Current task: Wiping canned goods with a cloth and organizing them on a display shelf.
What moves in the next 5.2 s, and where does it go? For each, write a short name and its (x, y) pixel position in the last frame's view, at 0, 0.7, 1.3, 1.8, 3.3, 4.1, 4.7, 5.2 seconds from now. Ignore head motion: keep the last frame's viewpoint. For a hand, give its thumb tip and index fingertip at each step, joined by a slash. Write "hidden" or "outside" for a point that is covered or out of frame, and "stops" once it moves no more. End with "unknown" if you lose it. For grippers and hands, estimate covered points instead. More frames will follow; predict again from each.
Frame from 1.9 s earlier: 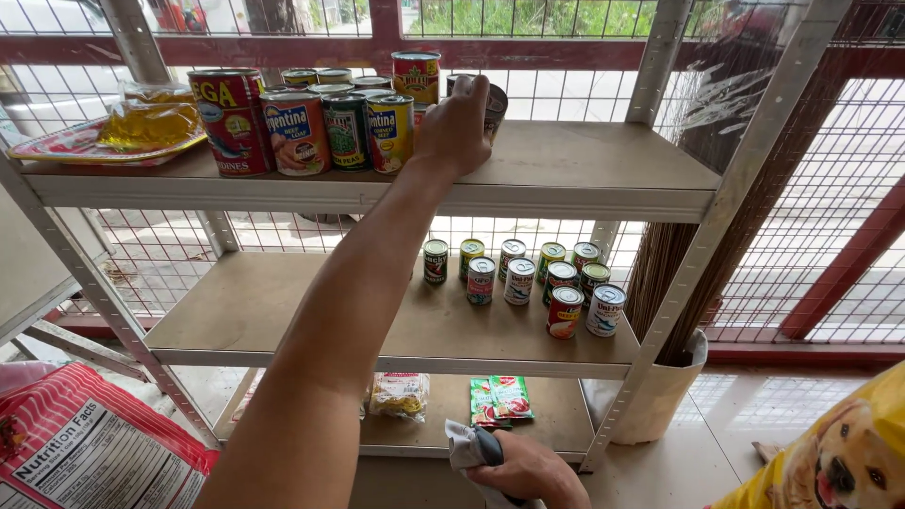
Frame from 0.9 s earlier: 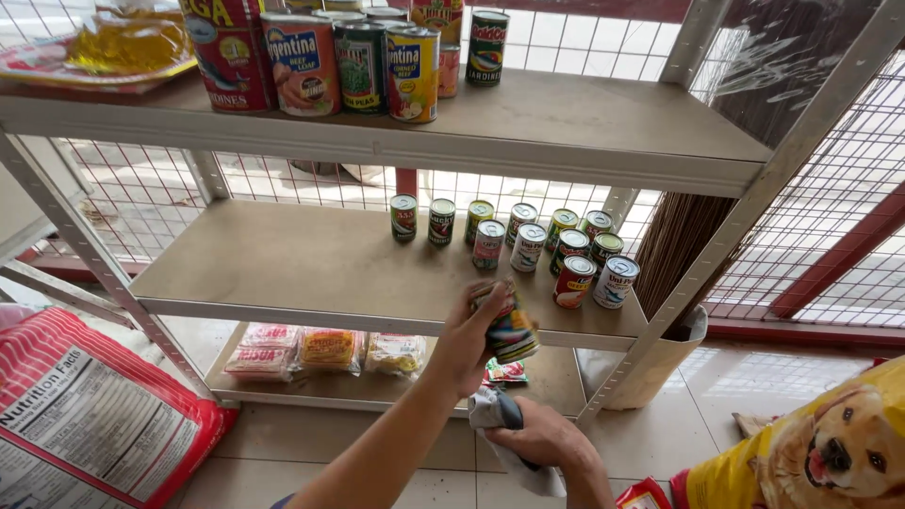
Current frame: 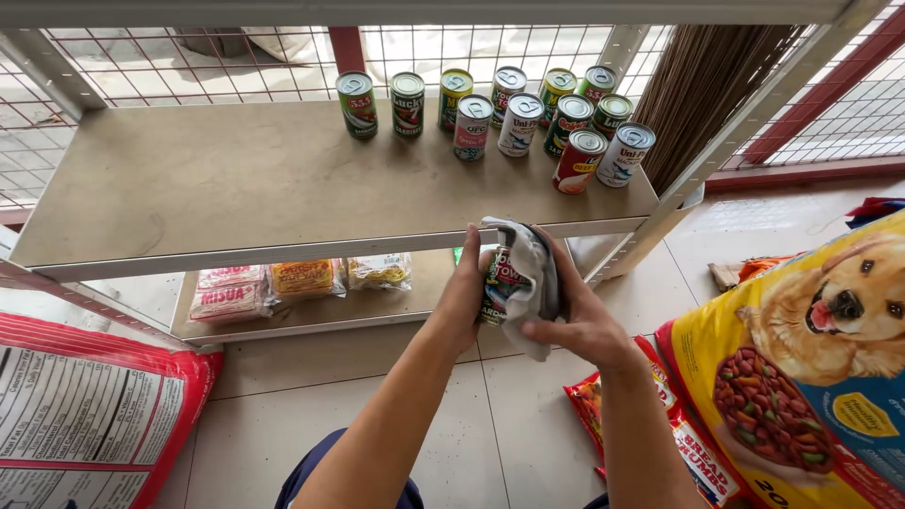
Young's Town sardine can: (498, 287) (500, 276) (500, 285) hidden hidden (502, 295) (497, 263) hidden
gray and white cloth: (529, 283) (522, 269) (577, 252) (493, 261) (491, 266) (531, 268) (570, 245) (496, 264)
left hand: (470, 224)/(516, 252) (489, 222)/(513, 243) (485, 232)/(504, 254) (471, 232)/(489, 239) (454, 222)/(497, 238) (484, 230)/(536, 251) (477, 226)/(502, 238) (481, 235)/(513, 248)
right hand: (503, 329)/(529, 226) (476, 296)/(512, 229) (570, 230)/(577, 234) (480, 314)/(511, 222) (489, 303)/(516, 223) (502, 298)/(534, 230) (550, 253)/(584, 212) (487, 291)/(506, 238)

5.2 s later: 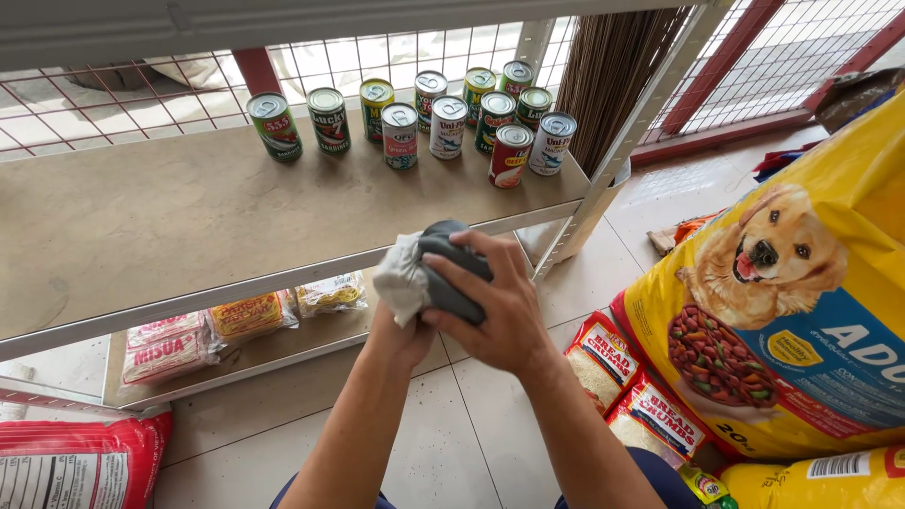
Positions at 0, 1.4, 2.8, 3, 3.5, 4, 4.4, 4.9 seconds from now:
Young's Town sardine can: hidden (436, 302) (456, 311) (460, 310) (472, 307) (418, 267) (445, 301) (462, 296)
gray and white cloth: (431, 274) (455, 260) (470, 255) (444, 275) (486, 246) (523, 243) (465, 255) (483, 242)
left hand: (417, 245)/(452, 253) (415, 244)/(447, 251) (445, 253)/(463, 265) (449, 260)/(462, 271) (465, 258)/(479, 269) (388, 236)/(418, 245) (437, 243)/(459, 253) (426, 234)/(480, 253)
right hand: (426, 303)/(436, 246) (446, 298)/(449, 240) (458, 260)/(481, 217) (424, 309)/(460, 217) (467, 269)/(493, 227) (545, 221)/(540, 213) (448, 271)/(484, 216) (447, 271)/(485, 219)

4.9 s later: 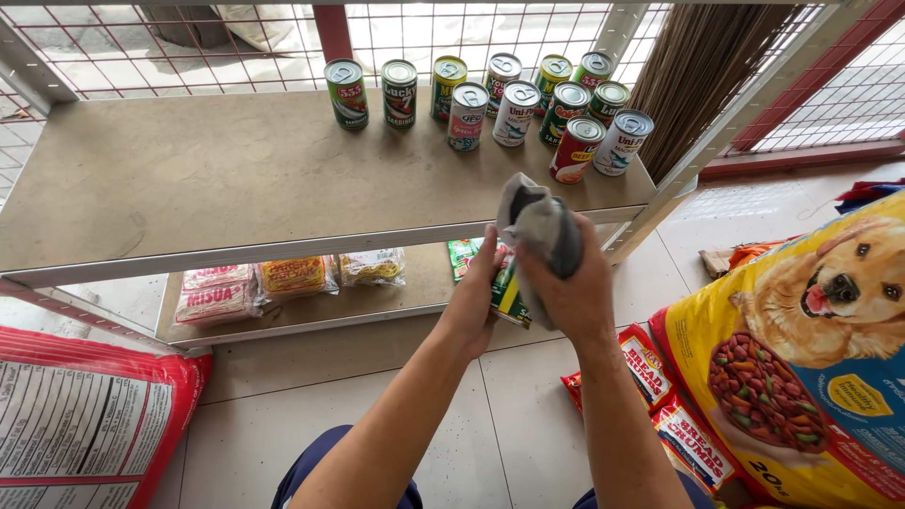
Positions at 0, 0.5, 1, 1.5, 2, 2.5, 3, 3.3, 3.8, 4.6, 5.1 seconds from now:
Young's Town sardine can: (512, 290) (509, 272) (487, 276) (497, 287) (508, 298) (458, 240) (509, 298) (524, 293) (498, 269) (507, 290) (513, 307)
gray and white cloth: (540, 238) (581, 229) (524, 241) (515, 250) (540, 234) (597, 231) (528, 241) (547, 233) (590, 223) (537, 236) (529, 246)
left hand: (485, 222)/(534, 249) (505, 244)/(514, 243) (472, 228)/(499, 230) (498, 236)/(516, 236) (513, 241)/(528, 248) (431, 212)/(461, 219) (494, 244)/(512, 257) (521, 246)/(535, 266) (480, 221)/(512, 250) (491, 244)/(506, 257) (516, 246)/(527, 266)
right hand: (500, 262)/(544, 214) (588, 215)/(589, 217) (501, 272)/(537, 207) (476, 300)/(528, 211) (521, 248)/(556, 215) (651, 223)/(619, 202) (497, 274)/(541, 213) (533, 241)/(561, 221) (642, 221)/(610, 213) (514, 252)/(549, 221) (507, 269)/(537, 227)

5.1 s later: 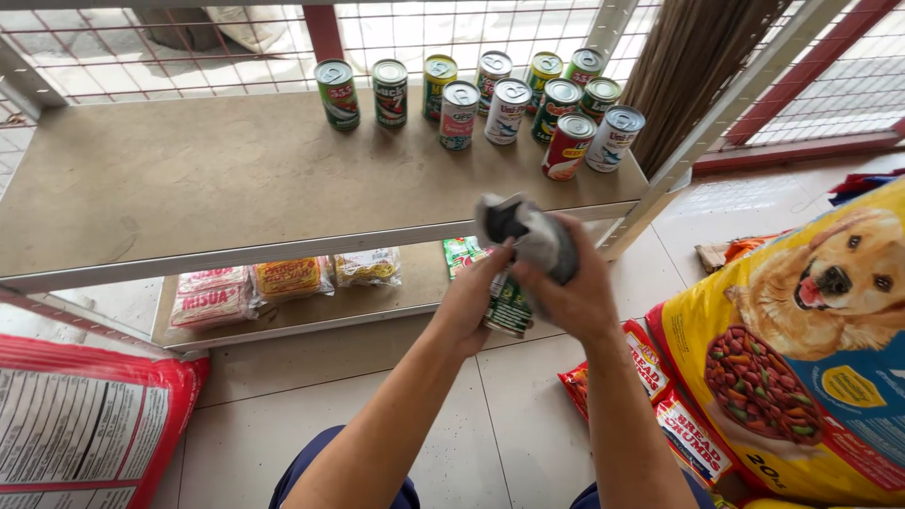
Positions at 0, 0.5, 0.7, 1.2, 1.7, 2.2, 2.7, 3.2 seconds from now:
Young's Town sardine can: (509, 300) (458, 244) (462, 239) (509, 162) (501, 153) (506, 146) stops
gray and white cloth: (525, 239) (618, 256) (590, 268) (566, 316) (562, 322) (553, 318) (546, 321) (542, 325)
left hand: (511, 239)/(523, 259) (440, 208)/(465, 214) (457, 217)/(464, 209) (533, 170)/(502, 126) (524, 154)/(492, 123) (523, 154)/(496, 98) stops
right hand: (503, 262)/(532, 220) (616, 241)/(627, 259) (580, 273)/(595, 263) (565, 321)/(565, 297) (563, 324)/(563, 297) (557, 324)/(557, 297) (553, 326)/(553, 300) (548, 329)/(549, 305)

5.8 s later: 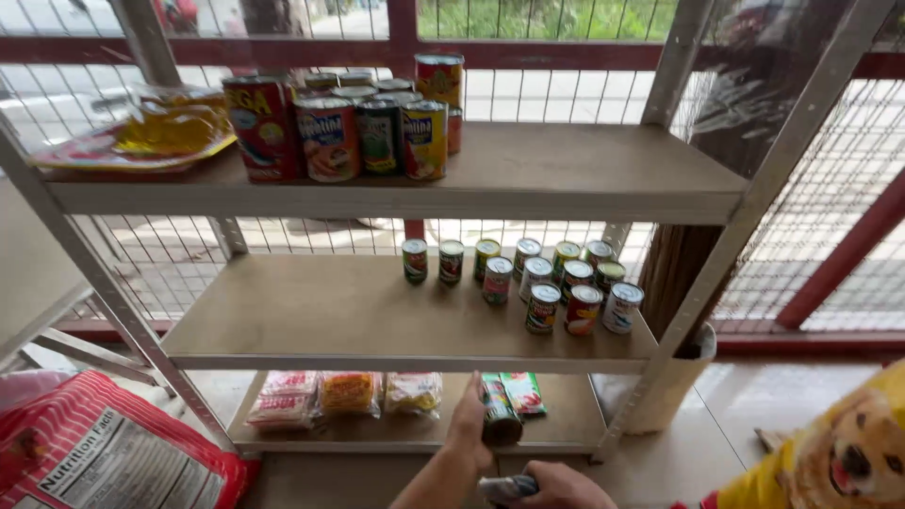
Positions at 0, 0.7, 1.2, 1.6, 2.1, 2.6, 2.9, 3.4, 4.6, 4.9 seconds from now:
green Gold Cup sardine can: (498, 411) (532, 411) (539, 415) (537, 401) (525, 384) (529, 399) (532, 409) (553, 400) (539, 398) (537, 388)
gray and white cloth: (508, 486) (566, 389) (546, 357) (549, 365) (600, 361) (553, 376) (556, 373) (614, 359) (558, 373) (605, 365)
left hand: (474, 376)/(497, 387) (527, 388)/(526, 373) (526, 389)/(537, 377) (527, 389)/(533, 364) (510, 381)/(519, 363) (521, 392)/(533, 367) (519, 392)/(530, 367) (530, 397)/(545, 378) (545, 435)/(536, 378) (524, 411)/(526, 379)
right hand: (517, 507)/(530, 495) (595, 406)/(577, 376) (532, 374)/(559, 345) (530, 405)/(562, 341) (658, 366)/(624, 341) (537, 377)/(574, 338) (528, 395)/(569, 342) (605, 346)/(618, 358) (525, 406)/(560, 352) (615, 347)/(612, 356)

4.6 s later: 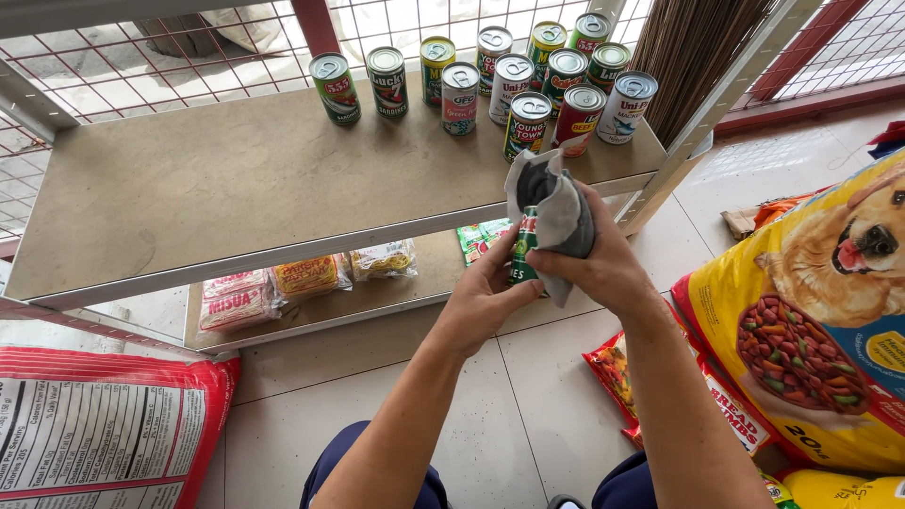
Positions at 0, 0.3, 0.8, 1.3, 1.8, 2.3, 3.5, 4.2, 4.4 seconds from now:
green Gold Cup sardine can: (527, 247) (522, 235) (499, 216) (526, 234) (523, 237) (478, 221) (516, 251) (486, 248) (508, 249)
gray and white cloth: (552, 215) (606, 193) (537, 210) (564, 192) (565, 190) (585, 185) (562, 205) (509, 218) (536, 198)
left hand: (541, 288)/(520, 224) (512, 266)/(506, 226) (498, 251)/(496, 206) (541, 280)/(521, 213) (526, 281)/(510, 224) (460, 213)/(470, 189) (499, 231)/(508, 219) (463, 213)/(490, 210) (473, 219)/(504, 213)
right hand: (516, 263)/(549, 187) (622, 167)/(613, 180) (512, 273)/(562, 161) (532, 200)/(556, 199) (561, 191)/(561, 209) (620, 190)/(598, 177) (576, 182)/(561, 213) (492, 284)/(522, 173) (504, 242)/(539, 177)

